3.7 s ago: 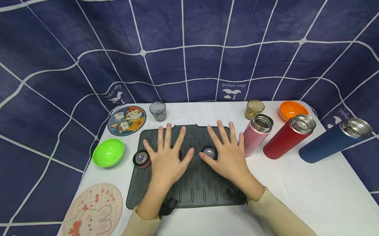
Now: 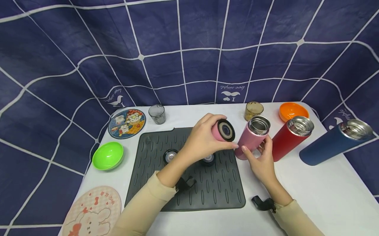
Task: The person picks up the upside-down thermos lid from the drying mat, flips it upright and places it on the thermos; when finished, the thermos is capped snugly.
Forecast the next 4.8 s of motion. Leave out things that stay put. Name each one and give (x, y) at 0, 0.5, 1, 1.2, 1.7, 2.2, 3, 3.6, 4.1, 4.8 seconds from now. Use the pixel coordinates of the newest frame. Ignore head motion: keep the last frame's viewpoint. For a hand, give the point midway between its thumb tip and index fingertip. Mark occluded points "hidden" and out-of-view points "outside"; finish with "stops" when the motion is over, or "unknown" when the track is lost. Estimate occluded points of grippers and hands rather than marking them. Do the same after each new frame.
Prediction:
pink thermos lid: (223, 130) (244, 122) (258, 121) (261, 121) (261, 123) stops
left hand: (230, 132) (251, 124) (267, 123) (270, 120) (268, 119) (264, 122) stops

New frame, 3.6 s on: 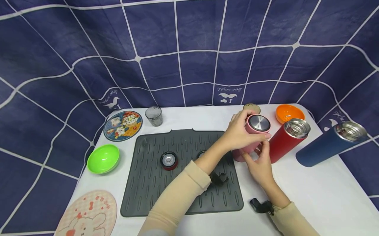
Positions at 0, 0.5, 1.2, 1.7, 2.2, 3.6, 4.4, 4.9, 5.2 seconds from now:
right hand: (250, 143) (249, 142) (248, 141) (247, 139) (247, 140) (243, 139) stops

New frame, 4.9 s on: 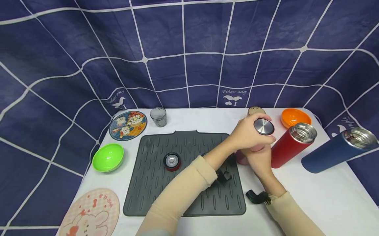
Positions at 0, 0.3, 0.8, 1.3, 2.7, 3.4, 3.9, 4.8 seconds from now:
left hand: (274, 129) (275, 127) (273, 130) (273, 126) (272, 131) (271, 128) (263, 123) (171, 157)
right hand: (246, 140) (247, 140) (246, 141) (248, 141) (245, 143) (250, 146) (278, 169) (295, 152)

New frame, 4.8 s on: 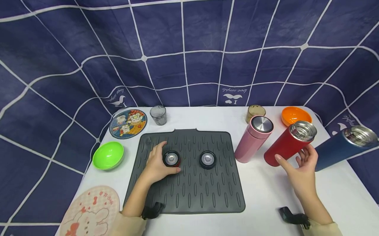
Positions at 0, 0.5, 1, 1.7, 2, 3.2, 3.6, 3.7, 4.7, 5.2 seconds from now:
red thermos lid: (171, 159) (172, 159) (172, 159) (182, 156) (203, 168) (318, 154) (316, 133) (314, 130) (311, 131) (311, 131)
red thermos bottle: (290, 144) (290, 144) (292, 146) (293, 145) (293, 146) hidden hidden (270, 156) (271, 155) (300, 143)
left hand: (170, 155) (171, 159) (172, 160) (185, 157) (209, 169) (328, 155) (318, 131) (317, 128) stops
right hand: (294, 150) (286, 145) stops

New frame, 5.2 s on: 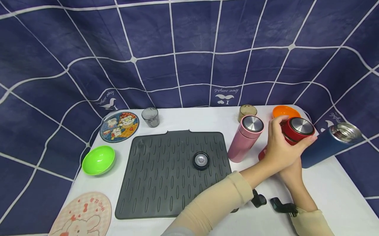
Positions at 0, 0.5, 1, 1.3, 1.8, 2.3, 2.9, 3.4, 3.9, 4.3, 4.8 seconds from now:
red thermos bottle: (290, 141) (290, 142) (290, 143) (289, 142) (289, 143) (288, 143) (288, 143) (287, 142) (288, 143) (288, 143) (262, 156)

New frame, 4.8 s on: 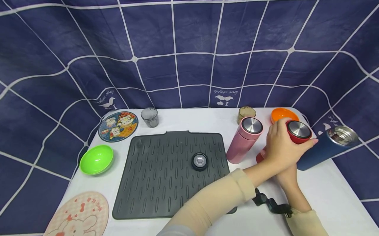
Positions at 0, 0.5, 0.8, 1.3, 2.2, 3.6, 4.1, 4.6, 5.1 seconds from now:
red thermos bottle: (261, 157) (261, 157) (261, 158) (262, 160) (270, 170) (270, 171) (270, 171) (278, 162) hidden
left hand: (307, 130) (309, 132) (310, 134) (311, 133) (309, 136) (310, 137) (310, 136) (312, 140) (307, 139)

